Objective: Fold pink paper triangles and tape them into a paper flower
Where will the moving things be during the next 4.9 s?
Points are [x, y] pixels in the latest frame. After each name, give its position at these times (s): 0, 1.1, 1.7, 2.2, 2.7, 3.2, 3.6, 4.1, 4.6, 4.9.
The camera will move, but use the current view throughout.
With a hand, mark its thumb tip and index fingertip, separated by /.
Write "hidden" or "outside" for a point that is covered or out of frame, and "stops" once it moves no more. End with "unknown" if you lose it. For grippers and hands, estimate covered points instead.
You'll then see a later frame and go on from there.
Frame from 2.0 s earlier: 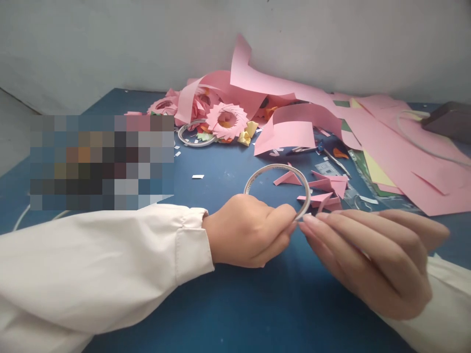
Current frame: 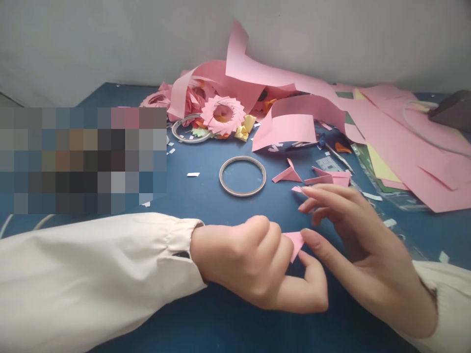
folded pink paper triangle: [294, 243] [286, 208] [286, 211] [280, 210] [279, 207] [279, 207] [286, 209] [289, 216] [294, 219] [301, 227]
small white tape strip: hidden hidden hidden hidden hidden hidden [292, 209] [295, 216] stops
left hand: [299, 260]/[296, 255] [286, 203]/[285, 211] [292, 203]/[290, 223] [290, 217]/[287, 225] [286, 216]/[281, 223] [291, 212]/[282, 222] [294, 212]/[279, 221] [299, 220]/[287, 229] [299, 223]/[290, 234] [298, 224]/[297, 243]
right hand: [309, 228]/[304, 190] [309, 221]/[303, 206] [306, 224]/[292, 217] [307, 229]/[286, 213] [304, 233]/[287, 211] [306, 233]/[287, 205] [309, 218]/[306, 210] [308, 217]/[306, 217] [300, 227]/[309, 202] [298, 231]/[305, 244]

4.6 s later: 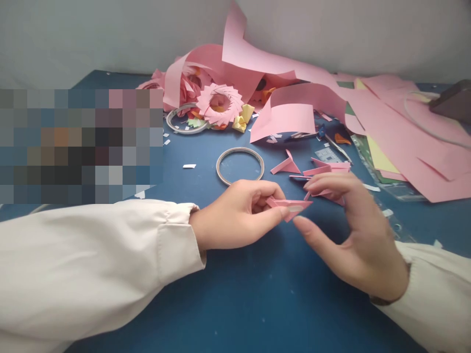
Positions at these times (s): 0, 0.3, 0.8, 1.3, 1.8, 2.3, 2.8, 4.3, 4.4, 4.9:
folded pink paper triangle: [291, 207] [299, 215] [293, 204] [291, 211] [293, 214] [294, 216] [294, 217] [284, 192] [282, 189] [283, 184]
folded pink paper triangle: [299, 177] [299, 177] [299, 177] [299, 177] [299, 177] [299, 177] [299, 177] [299, 177] [299, 177] [301, 194]
small white tape strip: [296, 208] [295, 206] [295, 203] hidden hidden hidden hidden [285, 237] stops
left hand: [297, 212]/[287, 223] [295, 212]/[294, 232] [288, 198]/[288, 216] [292, 221]/[292, 229] [293, 224]/[295, 233] [292, 224]/[295, 238] [294, 223]/[296, 232] [279, 187]/[275, 207] [280, 183]/[275, 204] [291, 189]/[282, 198]
right hand: [298, 216]/[307, 191] [295, 220]/[303, 233] [308, 205]/[315, 212] [294, 218]/[298, 223] [300, 221]/[299, 229] [301, 223]/[298, 234] [305, 220]/[300, 230] [318, 220]/[327, 247] [317, 198]/[307, 191] [300, 197]/[302, 194]

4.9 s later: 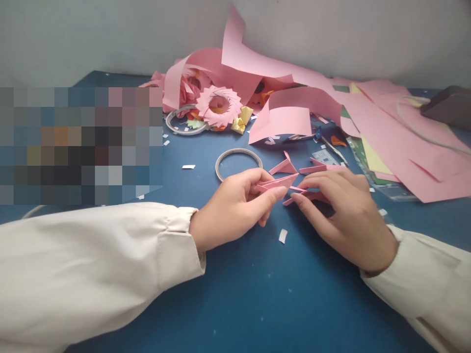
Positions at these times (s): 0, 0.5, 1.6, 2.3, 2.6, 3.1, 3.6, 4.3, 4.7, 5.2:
folded pink paper triangle: [280, 184] [279, 184] [281, 187] [283, 190] [288, 189] [289, 190] [289, 194] [285, 191] [285, 192] [288, 193]
folded pink paper triangle: [298, 194] [314, 180] [300, 206] [320, 199] [315, 196] [318, 195] [318, 196] [312, 190] stops
left hand: [288, 189]/[280, 199] [276, 183]/[275, 196] [276, 184]/[282, 193] [278, 189]/[286, 202] [276, 190]/[286, 196] [278, 195]/[288, 200] [278, 197]/[290, 198] [276, 185]/[289, 191] [284, 187]/[296, 193] [293, 193]/[296, 204]
right hand: [298, 198]/[299, 194] [308, 199]/[311, 195] [296, 211]/[300, 220] [304, 202]/[306, 198] [300, 201]/[304, 200] [302, 198]/[317, 213] [303, 200]/[320, 217] [302, 198]/[315, 217] [299, 197]/[312, 219] [299, 201]/[308, 219]

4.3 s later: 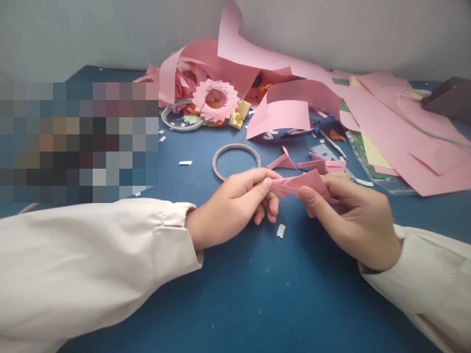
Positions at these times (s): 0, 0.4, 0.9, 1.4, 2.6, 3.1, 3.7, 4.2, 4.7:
folded pink paper triangle: [282, 185] [282, 187] [285, 187] [284, 185] [286, 203] [284, 205] [289, 209] [288, 208] [286, 189]
folded pink paper triangle: [309, 184] [305, 184] [306, 185] [296, 181] [299, 199] [294, 208] [295, 221] [290, 215] [294, 197]
left hand: [273, 180]/[286, 186] [281, 181]/[293, 188] [289, 187]/[293, 199] [282, 181]/[281, 199] [297, 214]/[289, 231] [285, 213]/[293, 236] [292, 204]/[294, 234] [294, 202]/[292, 231] [285, 185]/[285, 214]
right hand: [299, 192]/[313, 211] [296, 192]/[309, 214] [296, 196]/[305, 214] [301, 191]/[296, 168] [300, 207]/[296, 219] [295, 214]/[292, 208] [295, 214]/[304, 225] [290, 212]/[298, 218] [296, 207]/[288, 228]

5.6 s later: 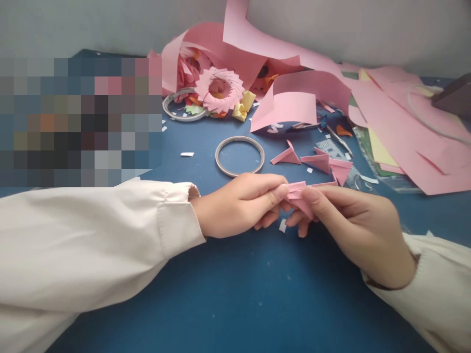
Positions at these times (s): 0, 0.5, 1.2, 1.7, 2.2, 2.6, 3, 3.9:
thin white tape roll: [239, 157] [239, 157] [239, 157] [239, 157] [252, 152] [280, 165] [278, 166] [278, 173]
folded pink paper triangle: [296, 190] [293, 190] [286, 203] [279, 201] [276, 201] [286, 199] stops
folded pink paper triangle: [302, 201] [300, 196] [293, 206] [287, 202] [285, 203] [294, 205] stops
left hand: [295, 189]/[289, 214] [301, 195]/[288, 217] [280, 204]/[259, 207] [276, 219]/[257, 224] [260, 170]/[253, 179] [280, 190]/[278, 200] [281, 191]/[276, 203] [284, 197]/[278, 208]
right hand: [299, 197]/[287, 206] [297, 198]/[290, 206] [290, 208]/[312, 230] [290, 216]/[285, 210] [297, 208]/[290, 200] [300, 199]/[291, 178] [300, 196]/[292, 177] [305, 207]/[295, 198]

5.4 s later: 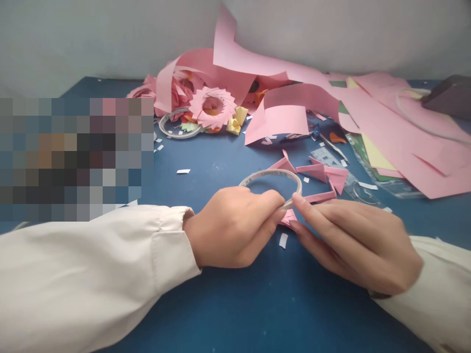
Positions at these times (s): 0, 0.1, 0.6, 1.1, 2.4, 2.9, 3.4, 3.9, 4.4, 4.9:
thin white tape roll: [270, 190] [271, 188] [271, 197] [277, 209] [242, 176] stops
left hand: [281, 215]/[275, 223] [282, 218]/[277, 224] [284, 233]/[288, 219] [292, 242]/[289, 254] [282, 202]/[285, 229] [275, 208]/[281, 232] [282, 212]/[282, 230] [263, 181]/[260, 209] [279, 209]/[285, 214] [284, 212]/[281, 219]
right hand: [297, 221]/[290, 204] [303, 224]/[293, 210] [315, 243]/[297, 233] [345, 259]/[307, 263] [310, 240]/[283, 205] [310, 245]/[284, 205] [313, 244]/[289, 204] [307, 236]/[282, 211] [306, 235]/[281, 219] [307, 235]/[282, 215]

